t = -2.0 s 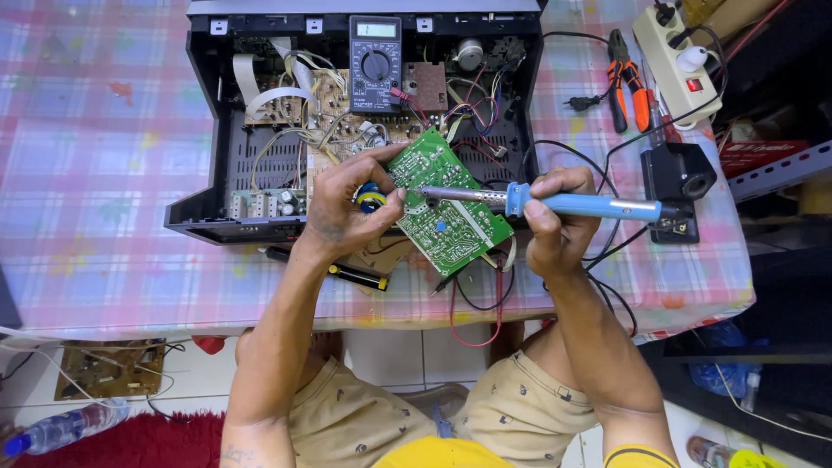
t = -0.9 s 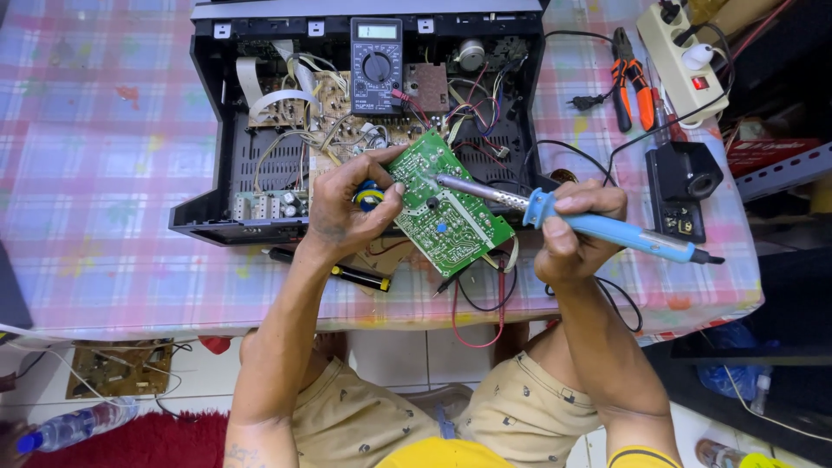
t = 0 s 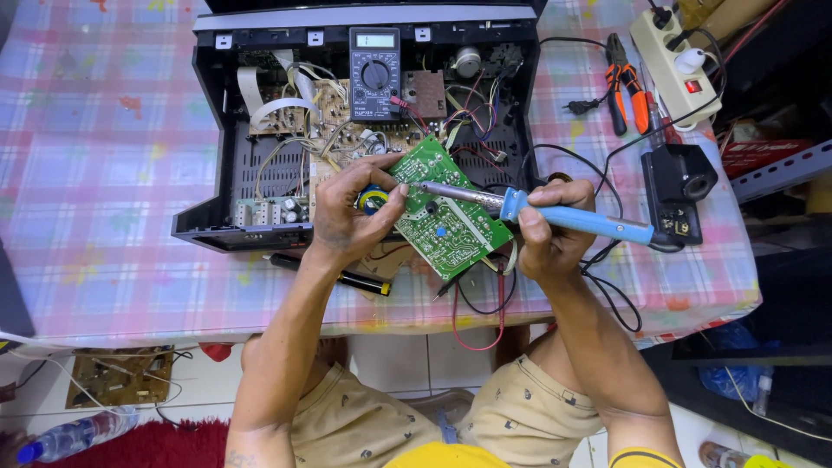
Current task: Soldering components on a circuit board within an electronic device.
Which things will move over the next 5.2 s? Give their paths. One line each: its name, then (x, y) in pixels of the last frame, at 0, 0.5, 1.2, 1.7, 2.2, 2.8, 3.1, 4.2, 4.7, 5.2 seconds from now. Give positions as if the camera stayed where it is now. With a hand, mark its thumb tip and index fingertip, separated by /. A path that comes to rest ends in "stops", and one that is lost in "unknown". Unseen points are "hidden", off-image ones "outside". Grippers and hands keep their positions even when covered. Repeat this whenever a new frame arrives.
blue soldering iron: (530, 211) (525, 221) (519, 232) (505, 188) (472, 229) (505, 206) (501, 207) (558, 238) (561, 192) (549, 190)
blue spool of solder wire: (373, 202) (374, 201) (369, 192) (348, 196) (411, 269) (415, 247) (396, 238) (353, 205) (347, 203) (344, 203)
left hand: (404, 184)/(397, 191) (405, 186)/(397, 190) (396, 172)/(391, 181) (373, 168)/(368, 175) (450, 262)/(442, 263) (447, 249)/(441, 231) (425, 228)/(429, 223) (386, 194)/(376, 199) (377, 193)/(366, 200) (370, 190)/(362, 197)
right hand: (528, 204)/(540, 204) (519, 219)/(532, 218) (508, 229)/(519, 230) (495, 209)/(492, 196) (459, 257)/(452, 251) (491, 233)/(485, 225) (490, 228)/(484, 224) (556, 230)/(566, 232) (589, 178)/(564, 180) (557, 188)/(549, 177)

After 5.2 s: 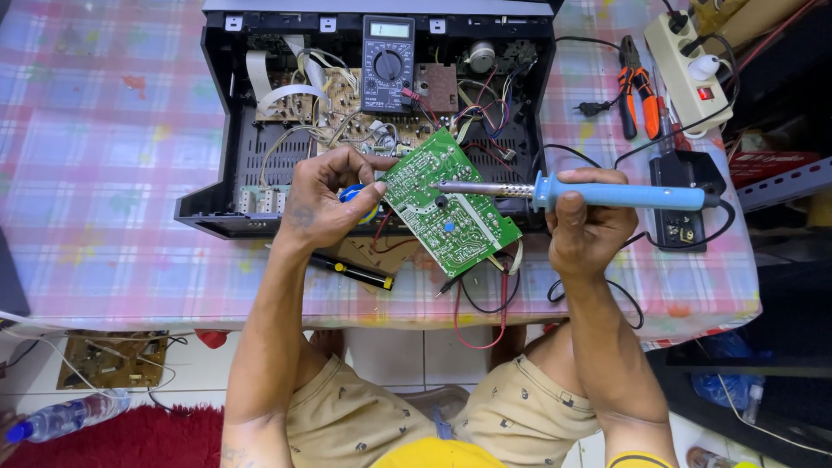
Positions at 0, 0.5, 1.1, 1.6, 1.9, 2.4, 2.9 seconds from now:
blue soldering iron: (563, 191) (550, 191) (543, 202) (536, 212) (531, 228) stops
right hand: (572, 189)/(563, 178) (556, 183)/(548, 177) (547, 196)/(545, 191) (535, 210)/(538, 205) (523, 233)/(526, 225) (527, 238)/(528, 231) (528, 237)/(528, 228)

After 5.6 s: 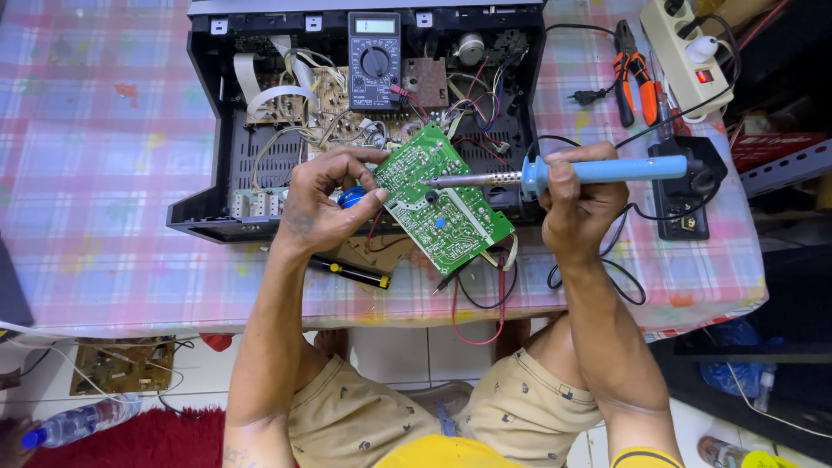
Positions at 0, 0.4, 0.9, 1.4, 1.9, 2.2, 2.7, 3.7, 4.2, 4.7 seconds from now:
blue soldering iron: (547, 175) (541, 174) (537, 173) (539, 172) (541, 174) (571, 181) (558, 179) (554, 189) (549, 203) (553, 195)
left hand: (385, 191)/(372, 194) (385, 189)/(376, 191) (386, 188)/(378, 192) (389, 187)/(378, 192) (390, 181)/(380, 187) (398, 181)/(390, 184) stops
right hand: (560, 157)/(549, 162) (551, 154)/(539, 161) (542, 154)/(538, 157) (550, 156)/(542, 158) (548, 158)/(542, 161) (577, 164)/(570, 166) (566, 164)/(557, 166) (559, 173)/(558, 176) (544, 200)/(545, 200) (557, 187)/(557, 188)

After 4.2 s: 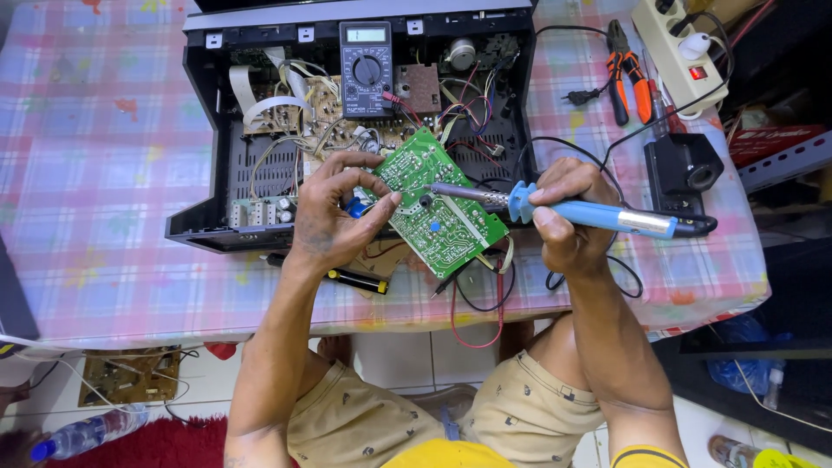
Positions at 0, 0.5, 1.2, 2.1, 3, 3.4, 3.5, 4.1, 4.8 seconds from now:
blue soldering iron: (541, 205) (545, 197) (581, 187) (553, 220) (538, 232) (525, 252) (518, 256) (523, 253) (555, 223)
blue spool of solder wire: (358, 207) (357, 208) (355, 209) (364, 212) (373, 207) (375, 207) (375, 207) (375, 205) (360, 200)
left hand: (393, 192)/(388, 193) (394, 189)/(385, 195) (391, 188)/(384, 191) (403, 190)/(395, 194) (413, 187)/(403, 194) (414, 187)/(405, 194) (416, 188)/(405, 195) (412, 184)/(404, 190) (396, 177)/(386, 183)
right hand: (535, 203)/(537, 203) (548, 189)/(548, 191) (590, 176)/(594, 180) (549, 216)/(556, 214) (529, 231)/(539, 228) (507, 258)/(520, 249) (504, 260)/(514, 253) (508, 258)/(517, 251) (548, 228)/(558, 217)

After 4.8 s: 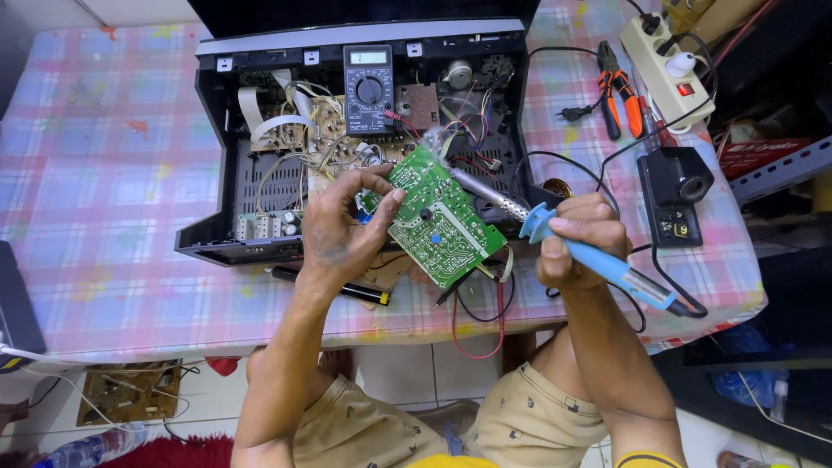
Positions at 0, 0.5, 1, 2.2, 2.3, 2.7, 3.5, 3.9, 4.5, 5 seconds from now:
blue soldering iron: (553, 233) (496, 223) (502, 220) (521, 218) (521, 215) (520, 216) (521, 215) (535, 212) (520, 216) (528, 199)
blue spool of solder wire: (365, 213) (402, 274) (396, 277) (344, 219) stops
left hand: (399, 191)/(390, 196) (445, 260)/(439, 258) (443, 274)/(440, 262) (371, 192)/(372, 199) stops
right hand: (546, 237)/(555, 227) (482, 256)/(477, 246) (489, 253)/(479, 246) (525, 216)/(524, 210) (524, 215)/(523, 209) (524, 216)/(523, 208) (524, 209)/(523, 206) (538, 208)/(533, 203) (521, 211)/(522, 208) (537, 192)/(533, 191)

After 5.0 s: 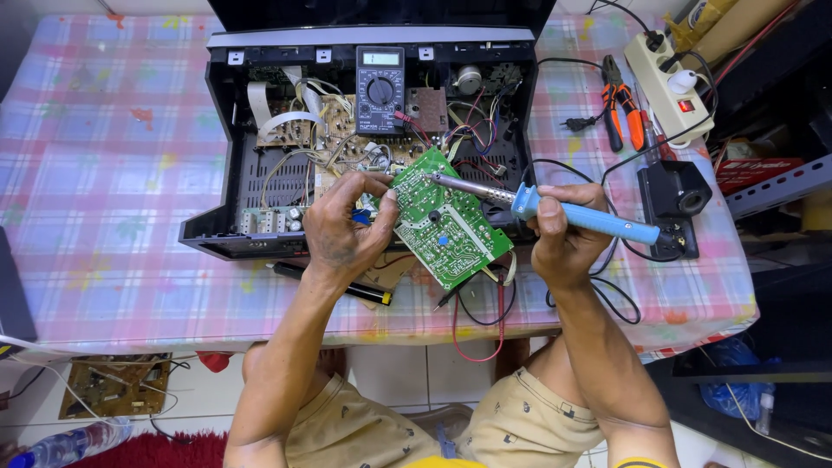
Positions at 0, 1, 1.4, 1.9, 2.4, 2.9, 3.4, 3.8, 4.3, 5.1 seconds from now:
blue soldering iron: (538, 204) (538, 209) (535, 206) (534, 205) (538, 207) (536, 206) (541, 200) (529, 215) (541, 191) (547, 182)
blue spool of solder wire: (361, 216) (360, 215) (364, 215) (364, 215) (366, 215) (361, 214) (355, 212) (356, 214) (354, 214) (330, 204)
left hand: (388, 191)/(388, 199) (385, 187)/(387, 194) (389, 187)/(390, 195) (391, 187)/(392, 194) (392, 188)/(392, 194) (387, 188)/(386, 191) (382, 187)/(382, 190) (382, 186)/(383, 191) (382, 187)/(382, 191) (357, 183)/(361, 192)
right hand: (548, 197)/(543, 196) (546, 204)/(542, 199) (544, 198)/(538, 194) (541, 197)/(536, 192) (549, 201)/(541, 194) (545, 198)/(539, 193) (554, 197)/(548, 189) (535, 209)/(535, 202) (559, 196)/(553, 182) (543, 200)/(571, 175)

